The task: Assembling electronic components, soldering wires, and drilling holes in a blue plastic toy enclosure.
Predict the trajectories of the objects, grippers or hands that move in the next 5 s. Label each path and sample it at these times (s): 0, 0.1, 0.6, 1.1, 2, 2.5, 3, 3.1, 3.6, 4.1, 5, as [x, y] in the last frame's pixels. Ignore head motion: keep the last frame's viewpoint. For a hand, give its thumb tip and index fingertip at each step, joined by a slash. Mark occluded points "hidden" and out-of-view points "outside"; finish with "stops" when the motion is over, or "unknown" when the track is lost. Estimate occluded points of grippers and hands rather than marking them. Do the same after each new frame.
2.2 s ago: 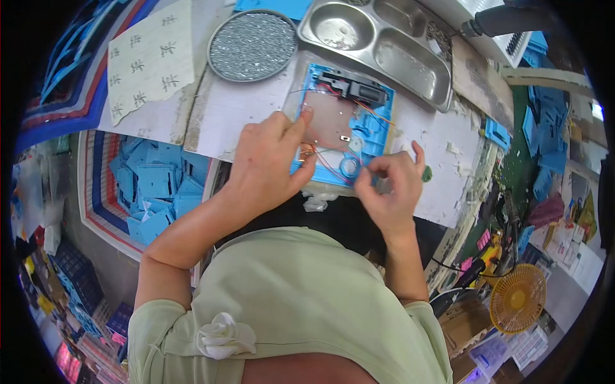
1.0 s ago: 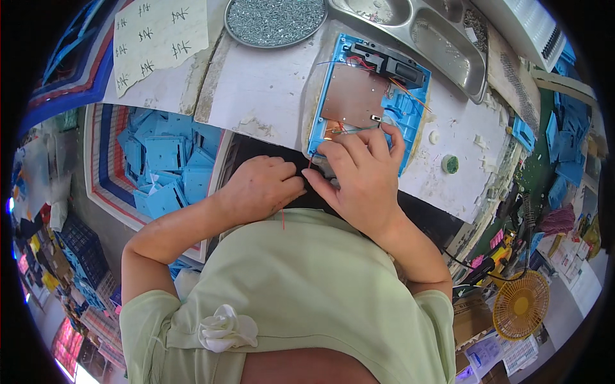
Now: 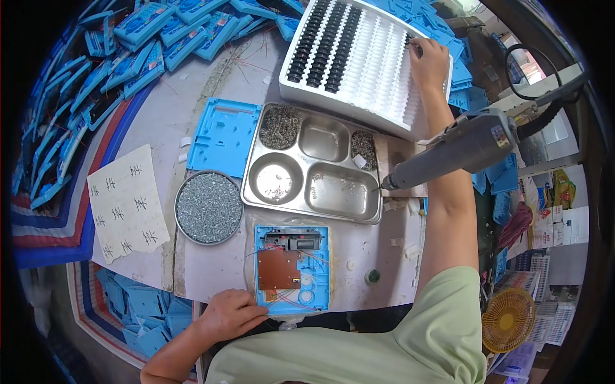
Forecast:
small round black speaker: [419, 50] [418, 46] [394, 221] [307, 294] stops
white plastic latch piece: hidden hidden hidden hidden [415, 225] [350, 306] [330, 312] [329, 312] [367, 293] [321, 280] [316, 277]
red and green wires: [279, 307] [279, 306] [269, 311] [261, 318] [258, 326] stops
left hand: [264, 319]/[264, 312] [264, 319]/[264, 312] [262, 314]/[265, 307] [261, 312]/[262, 305] [345, 180]/[352, 170] [313, 296]/[316, 290] [305, 306]/[314, 305] [312, 308]/[318, 307] [308, 280]/[316, 271] [289, 273]/[294, 269] [283, 269]/[280, 275]
right hand: [411, 46]/[411, 39] [410, 42]/[411, 35] [406, 214]/[407, 205] [315, 296]/[313, 288] [408, 226]/[410, 219] [342, 313]/[353, 295] [332, 318]/[337, 308] [332, 317]/[335, 307] [364, 299]/[366, 282] [328, 282]/[329, 273] [322, 284]/[321, 273]

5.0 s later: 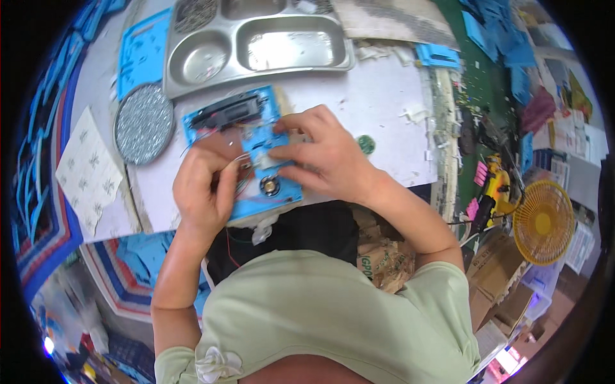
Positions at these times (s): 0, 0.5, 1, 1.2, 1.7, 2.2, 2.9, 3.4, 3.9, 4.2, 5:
small metal solenoid with yellow coil: hidden [422, 63] [412, 70] [349, 132] [375, 139] [396, 127] [392, 131] [369, 142] [312, 185] [303, 184] [290, 201]
left hand: [231, 161]/[226, 169] [226, 168]/[219, 178] [227, 171]/[224, 167] [265, 174]/[252, 167] [379, 123]/[343, 155] [368, 19]/[354, 15] [397, 23]/[392, 14] [268, 198]/[271, 192] [288, 204]/[283, 168] [289, 203]/[283, 169] [271, 210]/[267, 201]
right hand: [290, 169]/[281, 153] [421, 68]/[419, 55] [409, 80]/[410, 70] [348, 147]/[350, 118] [361, 150]/[375, 116] [404, 134]/[408, 125] [396, 141]/[398, 140] [379, 150]/[370, 128] [316, 203]/[305, 163] [307, 204]/[295, 163] [292, 212]/[287, 191]

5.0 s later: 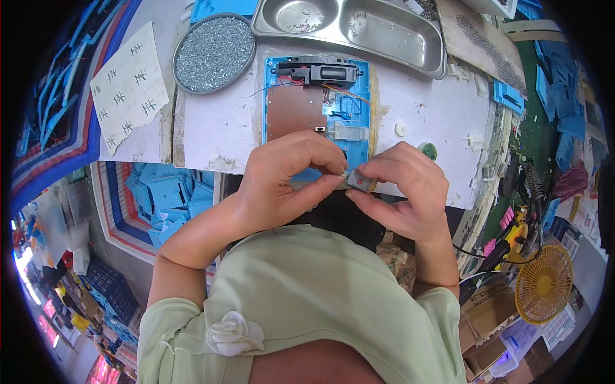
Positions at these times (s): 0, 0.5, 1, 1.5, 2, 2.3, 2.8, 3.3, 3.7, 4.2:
small metal solenoid with yellow coil: [358, 179] [362, 176] [414, 111] [355, 105] hidden hidden hidden [351, 103] [356, 104] [356, 104]
black soldering iron: [540, 209] [540, 209] [540, 209] [540, 209] [540, 209] [540, 209] [540, 209] [540, 209] [540, 209] [536, 223]
yellow and orange wires: [346, 93] [346, 93] [327, 96] [310, 100] [306, 97] [305, 94] [325, 92] hidden hidden hidden
left hand: [333, 181]/[336, 171] [335, 177]/[342, 167] [331, 107]/[344, 97] [301, 130]/[309, 119] [305, 123]/[305, 111] [298, 113]/[293, 104] [283, 101]/[279, 91] [336, 116]/[333, 104] [342, 105]/[336, 97] [338, 108]/[343, 102]
right hand: [353, 190]/[364, 167] [364, 185]/[374, 172] [410, 128]/[418, 106] [362, 116]/[363, 98] [333, 101]/[326, 89] [329, 101]/[326, 89] [346, 98]/[358, 93] [264, 64]/[288, 56] [522, 199]/[524, 191] [541, 242]/[542, 233]

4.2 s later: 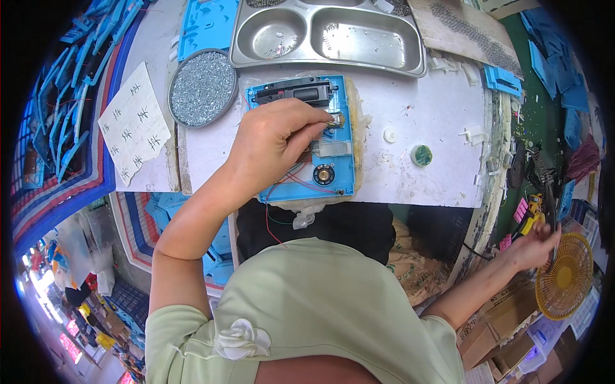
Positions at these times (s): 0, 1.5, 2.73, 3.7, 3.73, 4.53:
black soldering iron: [551, 211] [395, 148] [376, 170] [388, 165] [388, 164] [383, 158]
right hand: [558, 231]/[558, 221] [423, 166]/[440, 147] [388, 195]/[387, 185] [397, 187]/[400, 179] [396, 187]/[400, 178] [387, 182]/[387, 173]

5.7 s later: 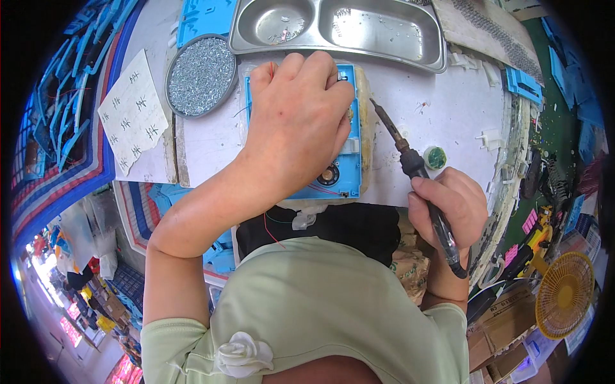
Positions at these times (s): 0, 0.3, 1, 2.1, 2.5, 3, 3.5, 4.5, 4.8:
black soldering iron: [419, 176] [427, 177] [430, 173] [434, 166] [432, 168] [371, 125] [346, 75] [333, 75] [341, 73]
red and black wires: hidden hidden hidden [274, 109] [268, 110] [266, 111] [308, 99] stops
left hand: [336, 112]/[338, 105] [335, 110]/[337, 103] [334, 111]/[336, 104] [262, 120]/[261, 106] [251, 112]/[247, 103] [243, 127]/[241, 121] [295, 102]/[301, 92] [299, 111]/[298, 101] [299, 114]/[295, 107]
right hand: [410, 187]/[417, 180] [417, 186]/[426, 180] [420, 182]/[431, 174] [427, 177]/[437, 166] [427, 178]/[437, 168] [339, 148]/[345, 103] [324, 105]/[330, 56] [316, 100]/[307, 58] [322, 100]/[321, 62]

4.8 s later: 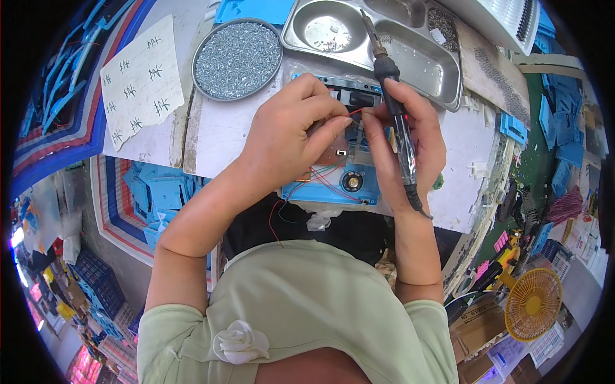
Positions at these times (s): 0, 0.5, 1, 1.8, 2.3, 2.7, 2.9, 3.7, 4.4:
black soldering iron: [393, 99] [433, 159] [411, 179] [404, 175] [406, 178] [408, 177] [402, 173] [404, 173] [408, 175]
left hand: [341, 123]/[339, 116] [337, 117]/[325, 117] [336, 118]/[322, 118] stops
right hand: [366, 116]/[384, 85] [413, 167]/[435, 156] [399, 186]/[412, 178] [391, 183]/[403, 176] [393, 185]/[406, 179] [396, 182]/[408, 177] [394, 178]/[404, 173] [393, 180]/[405, 170] [397, 183]/[411, 174]

